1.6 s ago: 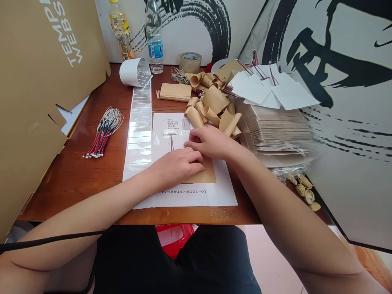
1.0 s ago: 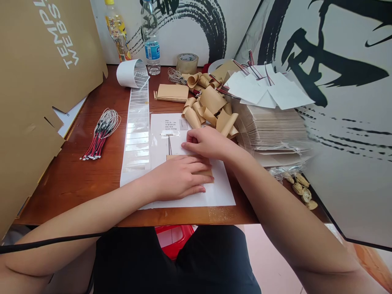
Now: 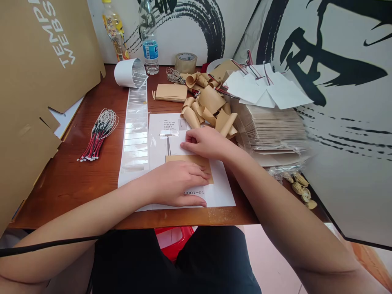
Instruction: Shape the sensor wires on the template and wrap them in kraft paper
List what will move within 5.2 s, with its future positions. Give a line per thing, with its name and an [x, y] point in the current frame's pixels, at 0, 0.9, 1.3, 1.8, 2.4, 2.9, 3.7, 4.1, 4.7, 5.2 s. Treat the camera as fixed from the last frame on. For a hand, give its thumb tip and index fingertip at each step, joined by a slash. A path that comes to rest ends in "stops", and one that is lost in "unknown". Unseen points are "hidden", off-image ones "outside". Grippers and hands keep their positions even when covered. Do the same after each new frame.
left hand: [206, 203]/[210, 185] [191, 167]/[184, 171] [189, 176]/[186, 164] [187, 171]/[185, 160] [184, 165]/[185, 161] [184, 165]/[187, 160] [185, 163]/[188, 160] [184, 164]/[187, 160] [185, 163]/[187, 160] [186, 179]/[189, 161]

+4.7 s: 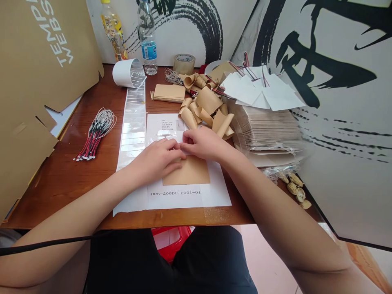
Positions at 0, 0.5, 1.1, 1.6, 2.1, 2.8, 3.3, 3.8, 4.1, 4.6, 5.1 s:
left hand: [181, 163]/[184, 160] [182, 179]/[185, 161] [173, 169]/[183, 152] [183, 173]/[185, 156] [187, 177]/[191, 174] [187, 177]/[195, 174] [151, 141]/[152, 144] [157, 150]/[156, 154] [157, 151]/[157, 156] [161, 155]/[159, 160] [162, 156]/[160, 160]
right hand: [181, 145]/[188, 149] [181, 145]/[188, 149] [181, 144]/[187, 148] [180, 145]/[187, 148] [183, 142]/[188, 143] [181, 141]/[189, 144] [178, 147]/[184, 148] [170, 161]/[170, 160] [170, 163]/[169, 164] [170, 181]/[169, 180] [170, 183]/[169, 182]

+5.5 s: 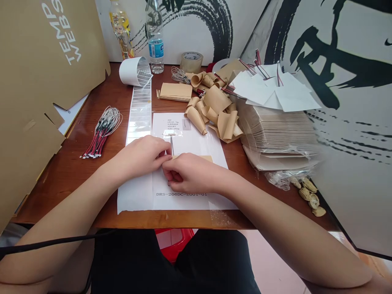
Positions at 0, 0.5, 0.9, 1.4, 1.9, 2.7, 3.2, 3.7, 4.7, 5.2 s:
left hand: [169, 157]/[166, 160] [167, 156]/[167, 160] [168, 158]/[168, 160] [169, 158]/[168, 161] [166, 159]/[168, 160] [167, 158]/[169, 160] [166, 159]/[168, 160] [168, 159]/[169, 159] [174, 169]/[168, 162] [172, 178]/[166, 174]
right hand: [176, 183]/[176, 181] [175, 183]/[175, 182] [175, 183]/[176, 183] [175, 183]/[176, 182] [172, 181]/[178, 182] [171, 180]/[178, 181] [170, 181]/[178, 181] [170, 181]/[178, 181] [169, 164]/[182, 160] [175, 173]/[182, 169]

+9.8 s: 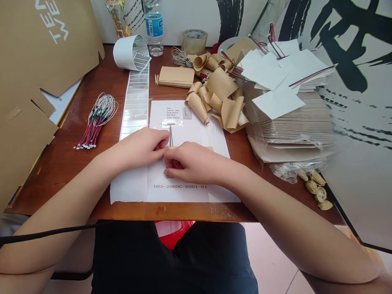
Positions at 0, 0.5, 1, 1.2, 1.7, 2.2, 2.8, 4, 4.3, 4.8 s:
left hand: [164, 151]/[158, 151] [164, 151]/[158, 152] [165, 151]/[158, 152] [164, 151]/[159, 152] [164, 151]/[158, 152] [164, 151]/[158, 152] [164, 151]/[159, 152] [169, 159]/[163, 155] [172, 173]/[163, 158] [160, 148]/[157, 142]
right hand: [169, 173]/[177, 172] [170, 171]/[178, 172] [170, 172]/[177, 173] [169, 171]/[177, 173] [170, 171]/[176, 173] [170, 171]/[177, 172] [170, 171]/[176, 173] [167, 160]/[182, 160] [173, 134]/[184, 138] [178, 166]/[176, 166]

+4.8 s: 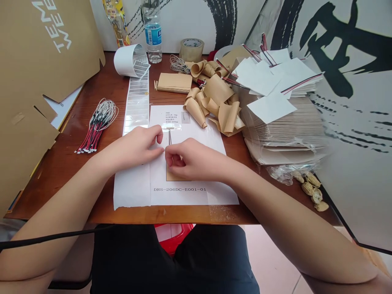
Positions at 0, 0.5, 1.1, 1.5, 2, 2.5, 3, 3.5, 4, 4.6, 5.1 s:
right hand: [177, 169]/[175, 169] [175, 177]/[176, 176] [175, 178]/[176, 177] [174, 177]/[176, 176] [173, 178]/[175, 177] [174, 178]/[175, 177] [174, 177]/[174, 177] [173, 177]/[175, 176] stops

